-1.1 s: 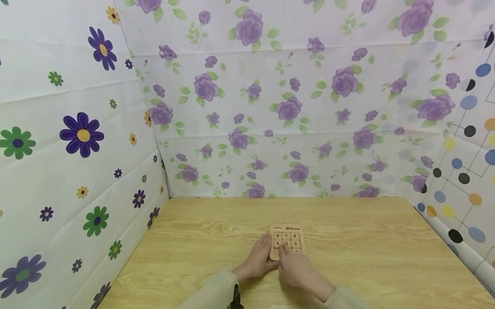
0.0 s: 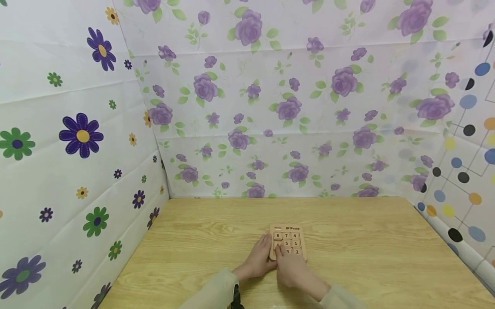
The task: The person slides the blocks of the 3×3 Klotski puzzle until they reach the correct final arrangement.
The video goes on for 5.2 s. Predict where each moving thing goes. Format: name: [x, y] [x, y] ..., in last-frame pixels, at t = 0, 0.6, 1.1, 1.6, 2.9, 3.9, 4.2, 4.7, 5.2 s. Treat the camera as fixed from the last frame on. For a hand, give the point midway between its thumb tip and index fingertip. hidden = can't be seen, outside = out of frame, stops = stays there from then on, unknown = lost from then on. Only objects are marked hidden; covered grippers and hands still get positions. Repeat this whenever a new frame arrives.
right hand: [274, 254] [274, 257] [274, 259] [274, 259] [274, 248] [272, 240] [272, 242] [272, 245] [272, 247]

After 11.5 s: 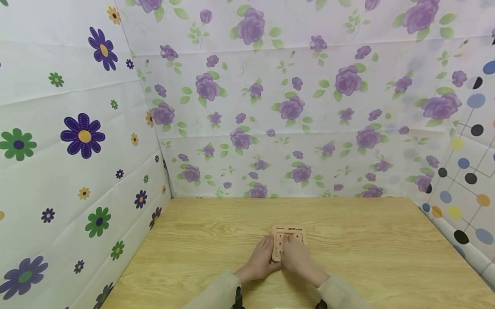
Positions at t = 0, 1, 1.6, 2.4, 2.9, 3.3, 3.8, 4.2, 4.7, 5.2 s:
right hand: [280, 241] [286, 240] [287, 240] [288, 240] [285, 240] [282, 240] [283, 240] [287, 241] [290, 244] [291, 248]

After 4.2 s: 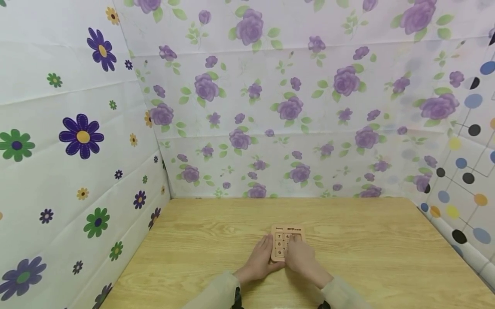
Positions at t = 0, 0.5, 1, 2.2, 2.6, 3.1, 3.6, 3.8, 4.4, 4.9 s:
right hand: [286, 241] [289, 244] [290, 248] [289, 245] [290, 242] [290, 240] [289, 240] [290, 240] [290, 244] [289, 253]

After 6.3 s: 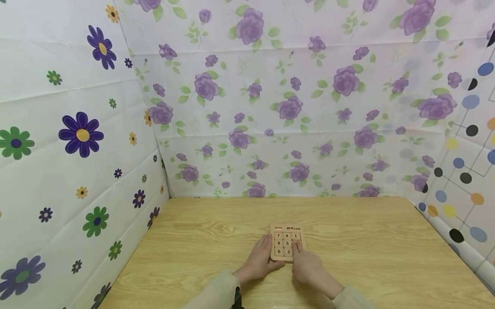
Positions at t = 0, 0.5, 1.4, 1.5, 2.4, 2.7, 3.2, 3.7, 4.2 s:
right hand: [291, 251] [290, 249] [283, 255] [283, 255] [287, 256] [290, 257] [293, 257] [285, 254] [277, 256]

